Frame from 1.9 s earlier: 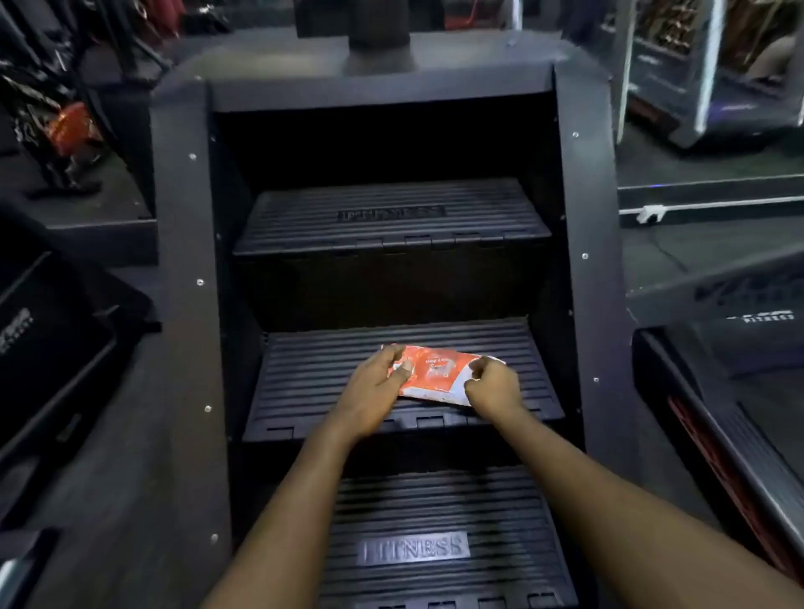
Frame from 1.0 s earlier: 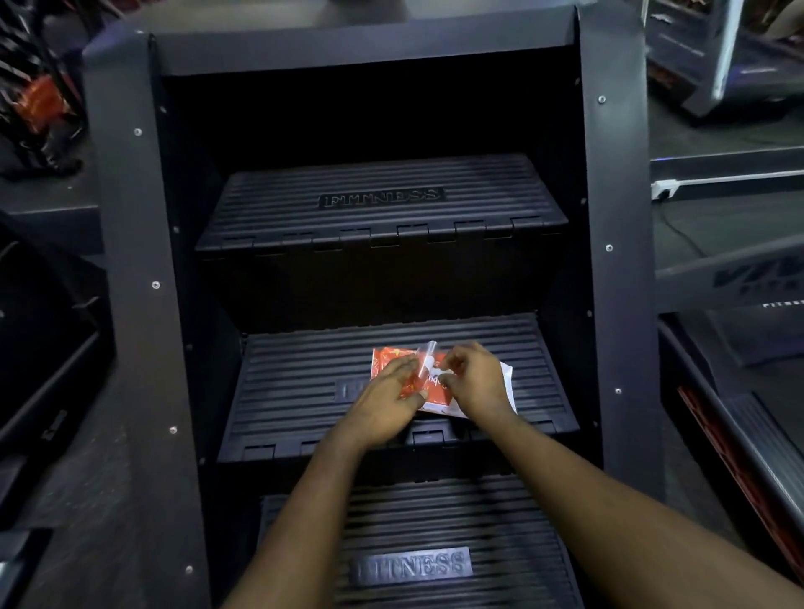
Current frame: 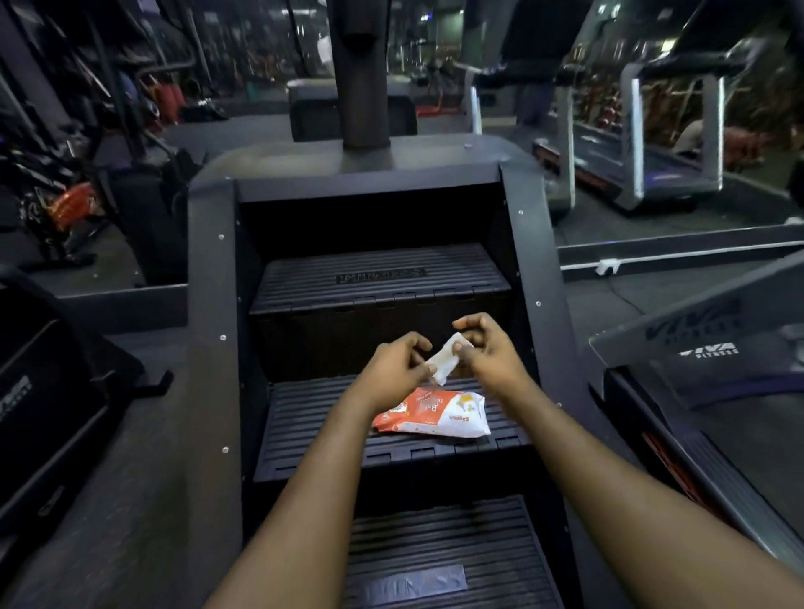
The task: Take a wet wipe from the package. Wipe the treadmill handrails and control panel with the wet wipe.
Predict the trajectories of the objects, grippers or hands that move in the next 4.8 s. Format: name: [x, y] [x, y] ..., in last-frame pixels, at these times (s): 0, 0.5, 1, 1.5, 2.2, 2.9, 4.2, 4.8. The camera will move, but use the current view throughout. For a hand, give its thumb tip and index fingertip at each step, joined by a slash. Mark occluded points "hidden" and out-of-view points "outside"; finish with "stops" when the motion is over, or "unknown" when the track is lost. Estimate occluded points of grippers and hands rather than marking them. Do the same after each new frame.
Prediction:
white wet wipe: [448, 358] [450, 485] outside hidden hidden hidden hidden hidden
left hand: [430, 366]/[432, 349] [406, 461]/[424, 462] outside unknown
right hand: [455, 346]/[454, 329] [466, 470]/[480, 457] outside unknown

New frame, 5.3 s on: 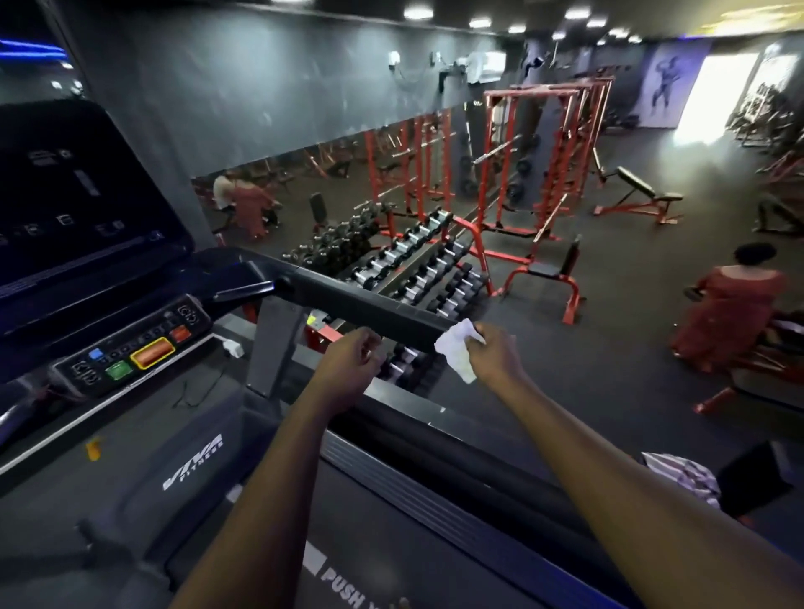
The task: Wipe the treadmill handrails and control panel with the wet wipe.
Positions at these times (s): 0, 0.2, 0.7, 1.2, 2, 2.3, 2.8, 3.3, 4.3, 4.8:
white wet wipe: [459, 348] [448, 301] [433, 309] [426, 316] [410, 308] [418, 311] [402, 309] [388, 304] [351, 290] [336, 284]
left hand: [381, 356]/[378, 349] [381, 320]/[378, 313] [379, 320]/[382, 301] [372, 325]/[384, 303] [368, 323]/[384, 301] [349, 307]/[357, 288] [323, 299]/[342, 285] [319, 301]/[341, 281] [289, 295]/[297, 275] [272, 291]/[277, 274]
right hand: [472, 340]/[463, 346] [459, 303]/[454, 296] [447, 322]/[438, 304] [415, 332]/[422, 307] [394, 324]/[407, 300] [397, 331]/[417, 303] [381, 319]/[405, 303] [372, 311]/[393, 298] [336, 298]/[354, 281] [317, 290]/[339, 275]

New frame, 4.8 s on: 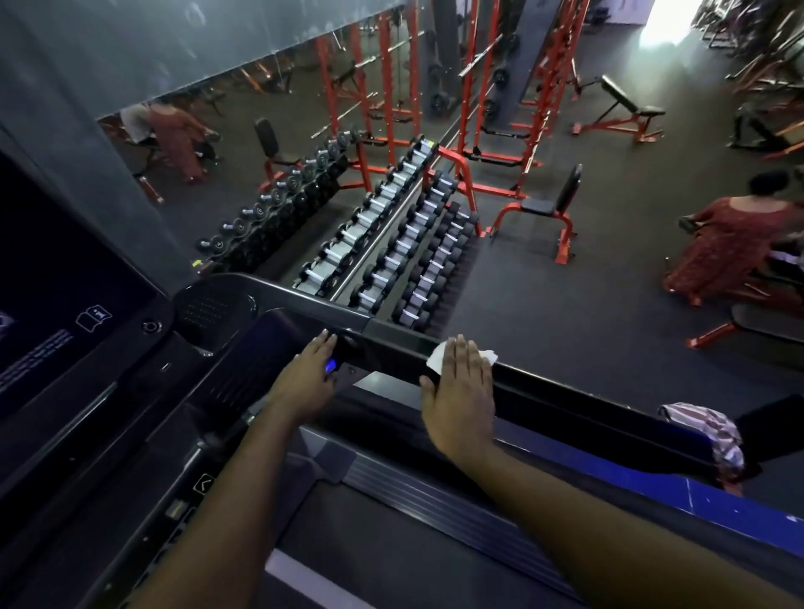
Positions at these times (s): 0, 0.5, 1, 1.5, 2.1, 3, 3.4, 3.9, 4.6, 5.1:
white wet wipe: [457, 359] [425, 348] [414, 345] [401, 337] [403, 327] [425, 332] [434, 335] [453, 342] [512, 364] [562, 377]
left hand: [335, 371]/[331, 333] [320, 382]/[339, 325] [321, 376]/[336, 323] [330, 370]/[332, 322] [362, 341]/[345, 316] [377, 336]/[342, 321] [377, 337]/[343, 321] [379, 333]/[346, 319] [467, 351]/[440, 327] [534, 386]/[499, 356]
right hand: [427, 374]/[455, 339] [397, 369]/[424, 331] [388, 380]/[411, 333] [395, 360]/[402, 320] [403, 304]/[396, 323] [430, 330]/[414, 337] [437, 306]/[416, 334] [455, 323]/[437, 341] [515, 341]/[495, 364] [565, 348]/[536, 368]

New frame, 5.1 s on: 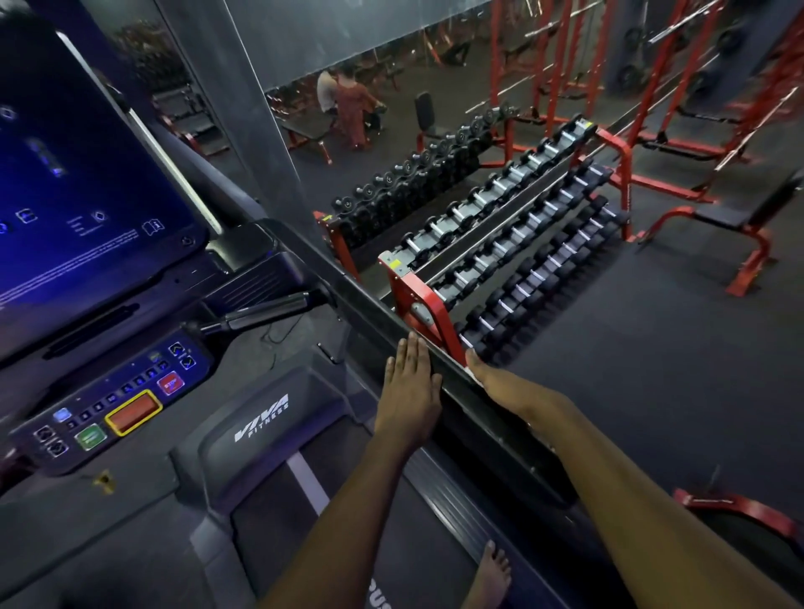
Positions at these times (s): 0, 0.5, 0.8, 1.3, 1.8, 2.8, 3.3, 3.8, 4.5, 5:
white wet wipe: [471, 373] [499, 399] [503, 403] [512, 412] [522, 422] [526, 500] [512, 480] [506, 472] [490, 516] [480, 497]
left hand: [434, 369]/[415, 333] [434, 372]/[416, 337] [432, 371]/[415, 337] [433, 372]/[415, 340] [447, 406]/[458, 386] [569, 498]/[507, 474] [538, 485]/[492, 460] [532, 475]/[509, 458] [468, 524]/[464, 519] [482, 509]/[454, 491]
right hand: [463, 340]/[465, 360] [495, 366]/[490, 395] [518, 390]/[511, 410] [537, 418]/[529, 428] [528, 420]/[517, 418] [570, 423]/[528, 427] [562, 441]/[517, 432] [551, 435]/[526, 445] [513, 466]/[491, 432] [485, 470]/[494, 475]

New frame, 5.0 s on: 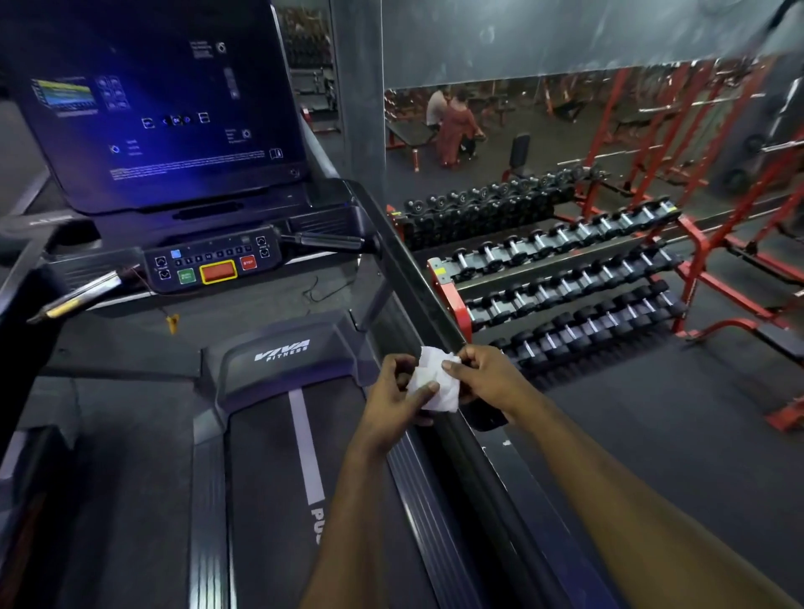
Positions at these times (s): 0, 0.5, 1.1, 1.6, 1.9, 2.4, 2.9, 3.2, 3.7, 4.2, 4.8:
white wet wipe: [435, 379] [449, 395] [463, 390] [464, 387] [460, 392] [457, 379] [465, 399] [462, 397] [449, 374] [437, 350] [404, 296]
left hand: [432, 380]/[418, 368] [433, 390]/[428, 377] [440, 378]/[437, 381] [438, 386]/[434, 391] [427, 391]/[423, 383] [436, 365]/[435, 369] [446, 399]/[460, 394] [469, 408]/[460, 385] [465, 378]/[448, 361] [454, 349]/[454, 340] [418, 293]/[415, 280]
right hand: [444, 365]/[449, 374] [448, 380]/[450, 373] [453, 375]/[461, 371] [463, 375]/[465, 371] [462, 373]/[464, 381] [467, 373]/[472, 377] [474, 380]/[477, 382] [499, 387]/[495, 379] [495, 388]/[492, 381] [490, 381]/[481, 362] [456, 323]/[451, 308]

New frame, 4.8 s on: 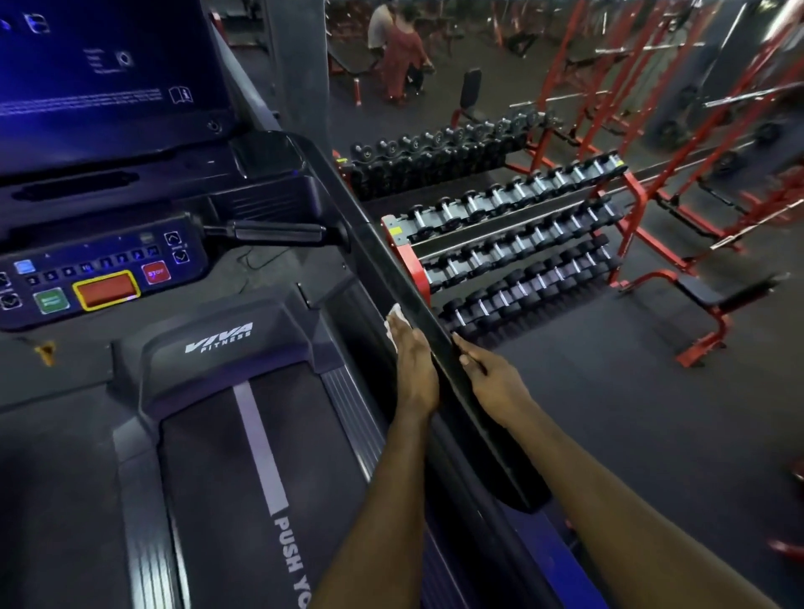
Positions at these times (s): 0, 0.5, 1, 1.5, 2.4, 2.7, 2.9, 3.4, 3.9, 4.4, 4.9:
white wet wipe: [396, 324] [432, 390] [378, 297] [356, 258] [355, 257] [358, 257] [363, 254] [359, 272] [347, 346] [357, 346] [471, 501]
left hand: [416, 323]/[408, 299] [459, 408]/[426, 376] [392, 288]/[389, 280] [371, 259]/[357, 251] [374, 263]/[355, 247] [373, 265]/[368, 261] [360, 259]/[363, 254] [356, 269]/[352, 265] [353, 320]/[347, 316] [367, 318]/[377, 309] [436, 347]/[462, 333]
right hand: [464, 356]/[454, 333] [462, 346]/[449, 329] [456, 332]/[441, 333] [423, 290]/[417, 313] [422, 273]/[419, 311] [454, 267]/[434, 284] [469, 286]/[446, 294] [443, 328]/[433, 324] [371, 340]/[376, 335] [331, 342]/[361, 329] [479, 512]/[485, 507]

